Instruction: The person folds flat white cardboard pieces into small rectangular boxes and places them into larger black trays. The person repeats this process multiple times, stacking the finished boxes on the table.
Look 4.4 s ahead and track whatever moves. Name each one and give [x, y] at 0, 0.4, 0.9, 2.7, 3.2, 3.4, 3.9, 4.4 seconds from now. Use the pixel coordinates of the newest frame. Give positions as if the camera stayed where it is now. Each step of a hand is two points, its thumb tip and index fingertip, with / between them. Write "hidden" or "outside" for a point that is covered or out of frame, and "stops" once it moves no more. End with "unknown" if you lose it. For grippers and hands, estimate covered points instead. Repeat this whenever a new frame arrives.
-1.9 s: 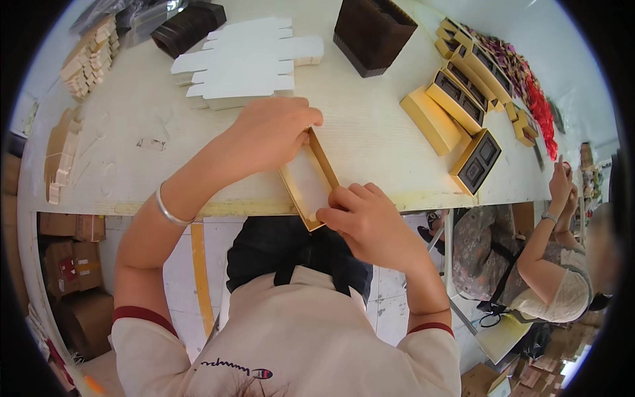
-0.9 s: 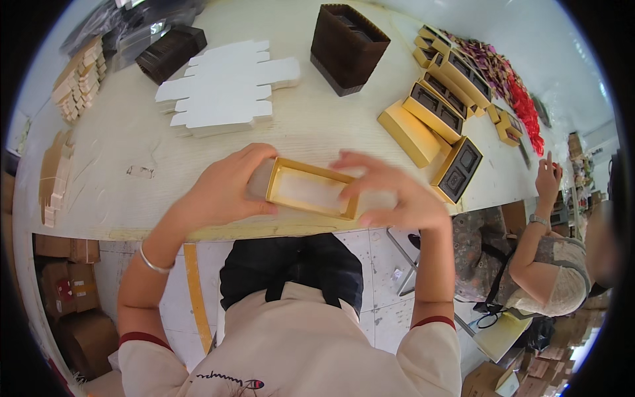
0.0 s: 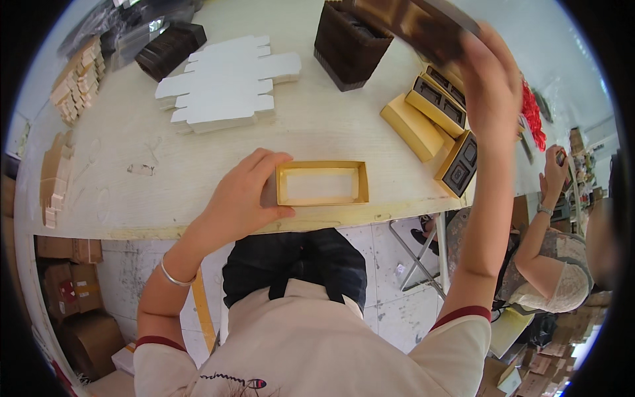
gold cardboard box: [321, 184] [328, 190] [329, 199] [312, 183] [314, 179] [310, 179] [304, 189] [292, 192]
dark plastic insert tray: [415, 24] [393, 194] [337, 196] [312, 178] [313, 175] [310, 175] [310, 182] [298, 184]
left hand: [287, 213]/[289, 163] [302, 217]/[309, 165] [292, 219]/[308, 167] [319, 227]/[324, 166] [319, 221]/[325, 156] [305, 216]/[314, 153] [292, 212]/[320, 151] [291, 215]/[320, 169]
right hand: [459, 34]/[446, 26] [441, 182]/[423, 178] [375, 210]/[369, 178] [344, 211]/[333, 193] [333, 222]/[332, 196] [328, 227]/[327, 199] [317, 224]/[318, 184] [334, 218]/[327, 199]

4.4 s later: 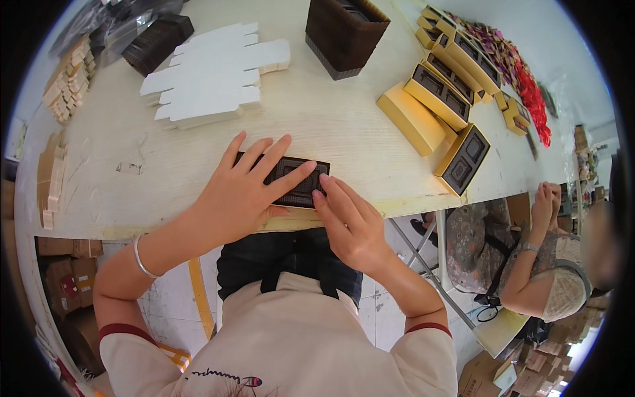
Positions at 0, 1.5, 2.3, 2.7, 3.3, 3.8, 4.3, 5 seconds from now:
gold cardboard box: [284, 185] [394, 36] stops
dark plastic insert tray: [284, 181] outside hidden hidden hidden hidden hidden hidden
white and gold folding cardboard box: [211, 71] [206, 73] [280, 177] [287, 177] [283, 176] [284, 220] [287, 188] [283, 188]
left hand: [279, 211]/[308, 163] [101, 340]/[157, 325] [276, 242]/[276, 229] [283, 230]/[285, 213] [283, 201]/[280, 180] [249, 219]/[261, 209] [275, 156]/[296, 143] [274, 233]/[273, 219]
right hand: [324, 215]/[316, 195] [239, 115]/[232, 84] [333, 234]/[330, 227] [322, 229]/[320, 212] [317, 201]/[311, 190] [344, 262]/[324, 243] [319, 227]/[313, 208] [307, 230]/[301, 215]

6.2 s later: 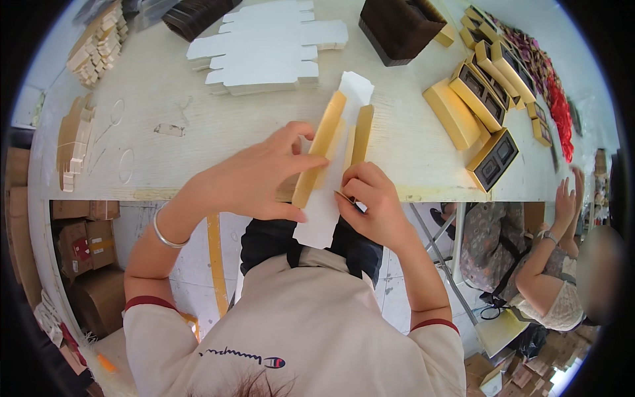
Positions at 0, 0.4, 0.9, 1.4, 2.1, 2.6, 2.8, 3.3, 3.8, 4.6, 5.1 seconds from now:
white and gold folding cardboard box: [334, 157] [342, 151] [338, 149] [343, 147] [355, 144] [356, 139] [361, 142] [350, 176] [337, 167] [332, 149] [338, 150]
left hand: [298, 206]/[318, 175] [330, 206]/[321, 189] [332, 200]/[327, 191] [328, 177]/[336, 170] [330, 188]/[346, 173] [326, 186]/[326, 181] [312, 179]/[323, 170] [312, 177]/[313, 155] [307, 215]/[321, 196] [322, 198]/[329, 194] [327, 200]/[346, 166]
right hand: [339, 199]/[349, 199] [340, 200]/[345, 191] [350, 217]/[335, 202] [343, 192]/[345, 173] [343, 193]/[350, 174] [347, 197]/[352, 188] [372, 187]/[373, 170] [411, 202]/[398, 174] [357, 220]/[357, 203] [354, 214]/[341, 190] [338, 195]/[350, 170]

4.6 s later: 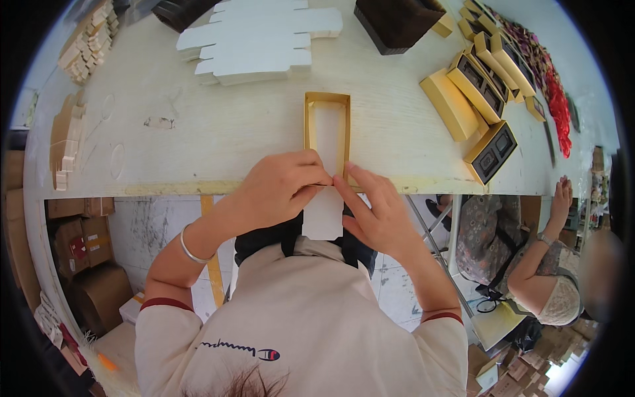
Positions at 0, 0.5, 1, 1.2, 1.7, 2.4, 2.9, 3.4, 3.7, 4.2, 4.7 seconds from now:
white and gold folding cardboard box: [326, 139] [332, 139] [327, 138] [325, 130] [325, 131] [327, 146] [331, 147] [339, 161] [341, 166] [328, 167] [325, 159]
dark plastic insert tray: hidden hidden hidden hidden hidden outside outside [364, 163] [340, 162] [328, 164] [323, 158]
left hand: [316, 190]/[323, 185] [321, 191]/[340, 157] [315, 182]/[324, 150] [313, 172]/[320, 150] [311, 185]/[316, 171] [299, 173]/[299, 124] [306, 179]/[305, 121] [315, 187]/[323, 124] [306, 185]/[323, 126] [302, 186]/[323, 119] [300, 180]/[320, 117]
right hand: [350, 206]/[336, 181] [333, 187]/[345, 160] [332, 186]/[337, 170] [336, 184]/[333, 162] [348, 184]/[337, 180] [372, 155]/[378, 130] [430, 4]/[437, 0] [419, 147]/[404, 157] [384, 166]/[384, 145] [368, 199]/[354, 149] [338, 206]/[329, 160]

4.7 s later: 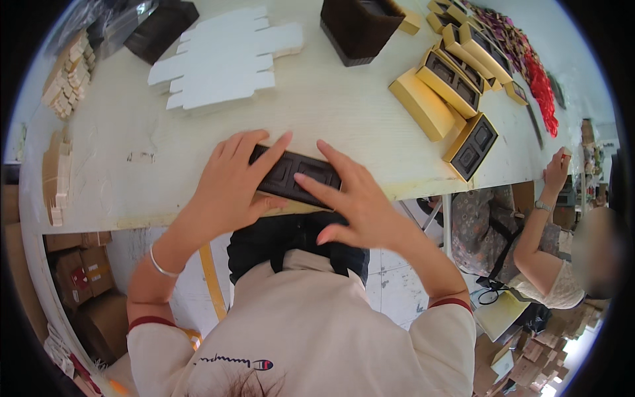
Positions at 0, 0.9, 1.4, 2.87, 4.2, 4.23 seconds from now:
white and gold folding cardboard box: [295, 180] [496, 35] stops
white and gold folding cardboard box: [223, 59] [224, 59] [269, 133] [302, 196] [295, 166] [294, 166]
left hand: [279, 200]/[289, 136] [213, 108]/[211, 85] [246, 197]/[254, 188] [288, 164]/[301, 150] [273, 167]/[289, 144] [269, 162]/[285, 143]
right hand: [317, 222]/[301, 178] [510, 24]/[516, 13] [326, 207]/[322, 194] [344, 233]/[332, 218] [332, 190]/[324, 185] [332, 190]/[324, 184]

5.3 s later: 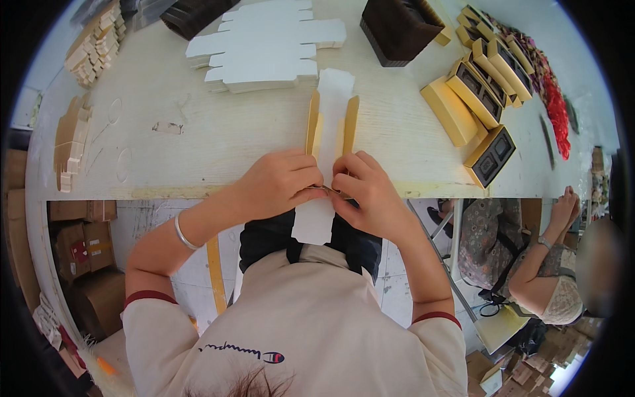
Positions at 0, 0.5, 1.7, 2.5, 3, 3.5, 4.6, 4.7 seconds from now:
white and gold folding cardboard box: [328, 145] [326, 148] [338, 150] [329, 162] [329, 149] [333, 152] [320, 152] [327, 159]
left hand: [316, 198]/[313, 185] [322, 196]/[315, 191] [296, 186]/[304, 178] [297, 189]/[312, 172] [325, 198]/[324, 189] [330, 199]/[330, 184] [315, 199]/[330, 173] [305, 172]/[333, 133]
right hand: [334, 196]/[340, 193] [340, 216]/[326, 187] [351, 192]/[341, 175] [359, 210]/[348, 192] [333, 199]/[340, 190] [347, 207]/[344, 193] [357, 198]/[349, 193] [362, 198]/[355, 191]

